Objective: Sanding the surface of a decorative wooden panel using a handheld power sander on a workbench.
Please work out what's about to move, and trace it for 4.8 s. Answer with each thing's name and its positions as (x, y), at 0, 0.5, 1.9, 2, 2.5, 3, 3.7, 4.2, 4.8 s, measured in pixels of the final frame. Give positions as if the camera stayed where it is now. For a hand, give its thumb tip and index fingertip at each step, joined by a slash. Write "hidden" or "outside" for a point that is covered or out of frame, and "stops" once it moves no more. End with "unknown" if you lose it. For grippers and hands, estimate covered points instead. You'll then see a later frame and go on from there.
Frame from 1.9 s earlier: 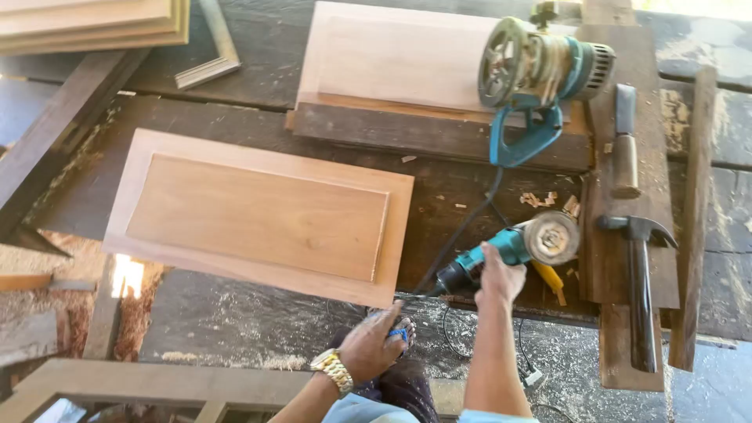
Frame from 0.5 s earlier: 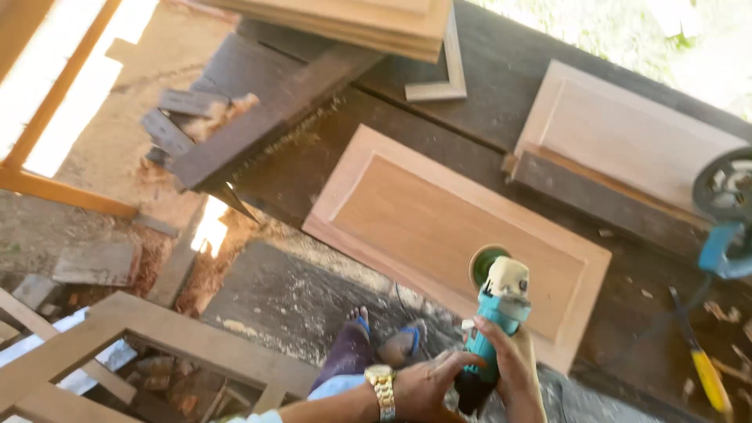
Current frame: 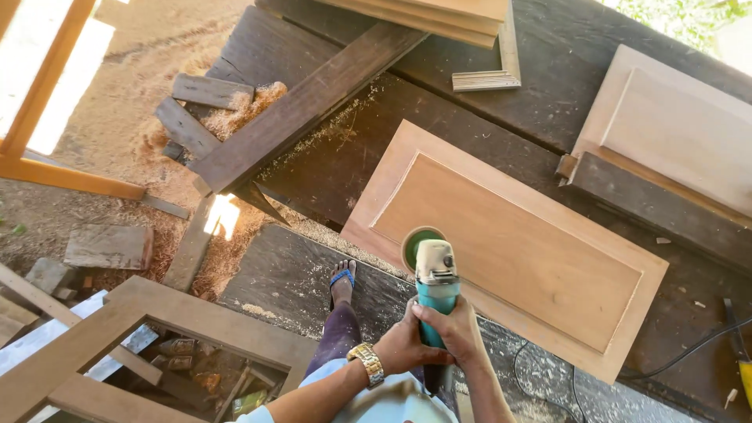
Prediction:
teal handheld power sander: (436, 290) (416, 276) (441, 286) (447, 287) (466, 302) (491, 313) (436, 278) (418, 268) (448, 286)
left hand: (449, 357)/(428, 299) (423, 342)/(414, 292) (447, 350)/(447, 304) (451, 353)/(450, 306) (465, 370)/(465, 321) (487, 380)/(470, 327) (443, 343)/(439, 303) (429, 329)/(427, 292) (455, 352)/(459, 312)
right hand: (420, 308)/(423, 295) (395, 288)/(406, 281) (419, 296)/(433, 288) (425, 297)/(438, 289) (446, 307)/(454, 304) (470, 316)/(476, 311) (415, 286)/(431, 281) (398, 279)/(419, 268) (428, 296)/(445, 288)

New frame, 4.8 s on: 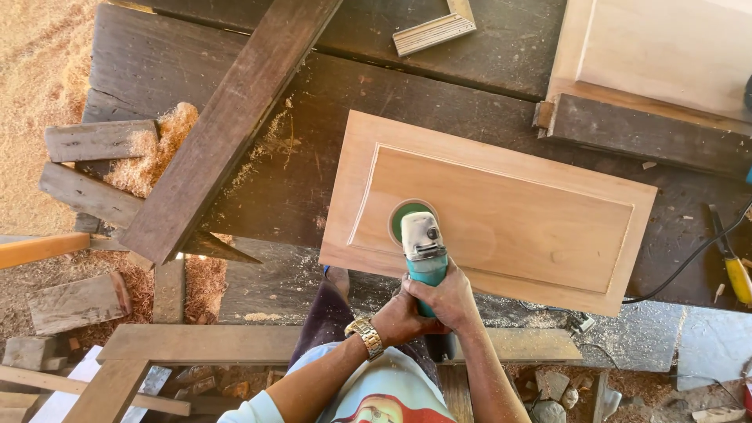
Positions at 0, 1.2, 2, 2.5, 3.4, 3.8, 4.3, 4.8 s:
teal handheld power sander: (427, 263) (496, 288) (411, 277) (384, 269) (441, 288) (467, 295) (496, 300) (527, 308)
left hand: (448, 329)/(443, 284) (502, 352)/(492, 316) (430, 343)/(422, 292) (412, 334)/(398, 287) (457, 355)/(448, 305) (480, 362)/(472, 315) (508, 366)/(495, 324) (533, 371)/(517, 331)
right hand: (408, 283)/(424, 264) (477, 297)/(480, 291) (391, 297)/(408, 277) (366, 290)/(387, 271) (423, 305)/(438, 287) (450, 309)/(460, 293) (480, 311)/(487, 302) (512, 318)/(514, 310)

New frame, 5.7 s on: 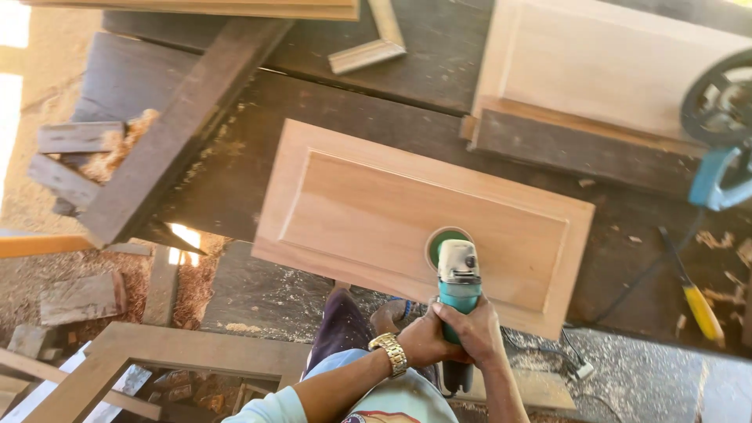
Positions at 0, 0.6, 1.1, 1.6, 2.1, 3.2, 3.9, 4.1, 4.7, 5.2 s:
teal handheld power sander: (459, 290) (360, 249) (358, 246) (381, 254) (408, 265) (468, 288) (503, 302) (493, 298) (368, 242) (352, 223)
left hand: (470, 359)/(450, 308) (385, 308)/(375, 266) (384, 305)/(379, 267) (403, 315)/(400, 274) (426, 327)/(422, 286) (480, 353)/(477, 314) (508, 370)/(509, 340) (494, 366)/(487, 320) (390, 302)/(384, 260) (377, 279)/(371, 241)
right hand: (440, 305)/(449, 292) (339, 267)/(360, 248) (337, 265)/(361, 248) (360, 270)/(382, 254) (386, 279)/(407, 265) (447, 299)/(460, 289) (482, 309)/(487, 305) (470, 306)/(477, 301) (349, 259)/(367, 244) (332, 240)/(356, 226)

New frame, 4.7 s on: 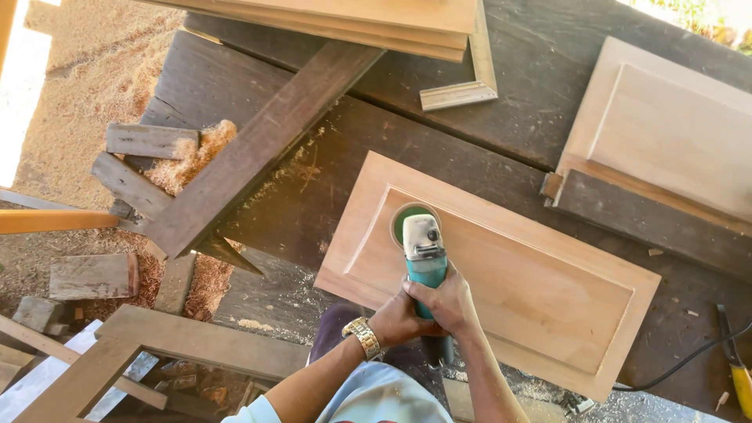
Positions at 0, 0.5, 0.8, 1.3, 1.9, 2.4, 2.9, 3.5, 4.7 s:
teal handheld power sander: (425, 267) (411, 245) (428, 250) (456, 264) (492, 282) (524, 301) (547, 318) (515, 300) (426, 253)
left hand: (445, 332)/(436, 285) (435, 307)/(425, 264) (449, 314)/(441, 272) (474, 329)/(465, 283) (505, 349)/(495, 304) (530, 370)/(522, 327) (549, 387)/(541, 347) (519, 367)/(515, 328) (445, 317)/(440, 279)
right hand: (408, 283)/(422, 267) (393, 262)/(413, 247) (409, 267)/(428, 251) (437, 278)/(452, 265) (473, 294)/(484, 283) (504, 310)/(508, 305) (528, 324)/(530, 318) (496, 308)/(501, 301) (406, 269)/(425, 253)

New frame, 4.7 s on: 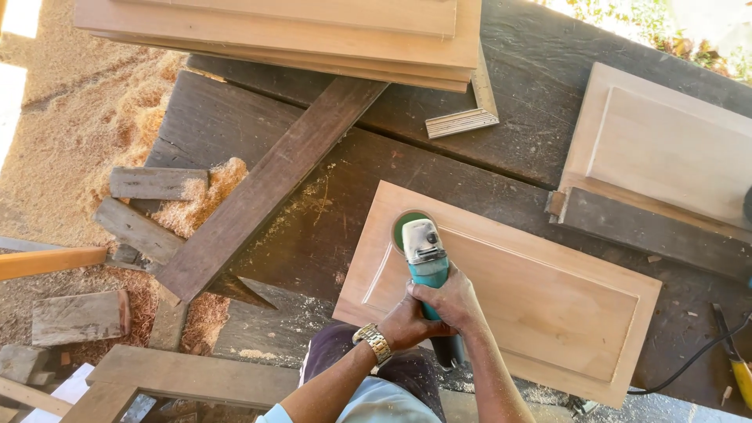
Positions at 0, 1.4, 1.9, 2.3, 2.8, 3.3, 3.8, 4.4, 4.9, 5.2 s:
teal handheld power sander: (429, 269) (498, 313) (534, 332) (546, 344) (501, 328) (447, 310) (419, 303) (424, 312) (466, 332) (486, 341)
left hand: (453, 331)/(444, 293) (514, 381)/(496, 330) (543, 400)/(537, 362) (551, 413)/(545, 381) (518, 397)/(502, 359) (469, 376)/(450, 328) (443, 368)/(435, 326) (445, 379)/(438, 342) (478, 400)/(474, 365) (496, 409)/(492, 372)
right hand: (412, 287)/(428, 269) (483, 327)/(490, 315) (518, 342)/(522, 332) (529, 352)/(530, 345) (486, 342)/(491, 330) (431, 326)/(446, 309) (402, 323)/(418, 301) (407, 332)/(427, 314) (451, 348)/(465, 331) (473, 357)/(483, 339)

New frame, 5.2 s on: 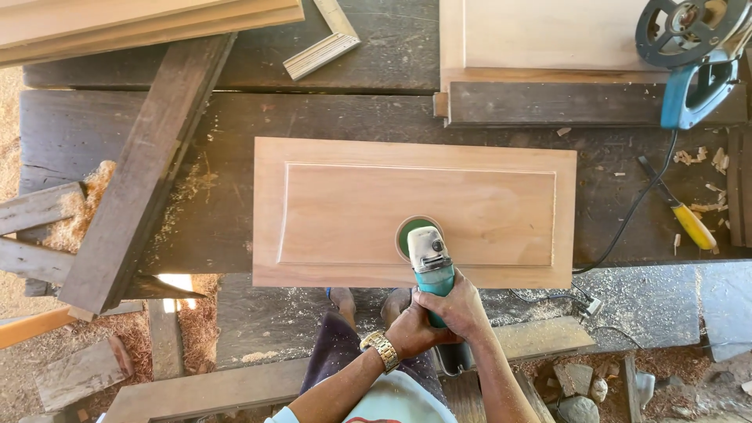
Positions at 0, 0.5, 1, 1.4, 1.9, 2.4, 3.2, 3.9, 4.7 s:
teal handheld power sander: (434, 276) (467, 276) (496, 281) (516, 285) (539, 293) (552, 296) (493, 290) (416, 274) (461, 269)
left hand: (459, 338)/(453, 305) (493, 339)/(481, 305) (522, 345)/(507, 316) (540, 350)/(528, 321) (556, 359)/(542, 330) (562, 363)/(543, 324) (516, 355)/(501, 316) (448, 332)/(434, 292) (490, 327)/(479, 296)
right hand: (418, 294)/(432, 277) (451, 293)/(464, 280) (481, 296)/(490, 286) (502, 298)/(507, 291) (524, 304)/(525, 297) (538, 305)/(539, 296) (478, 305)/(485, 296) (404, 296)/(419, 274) (449, 289)/(459, 271)

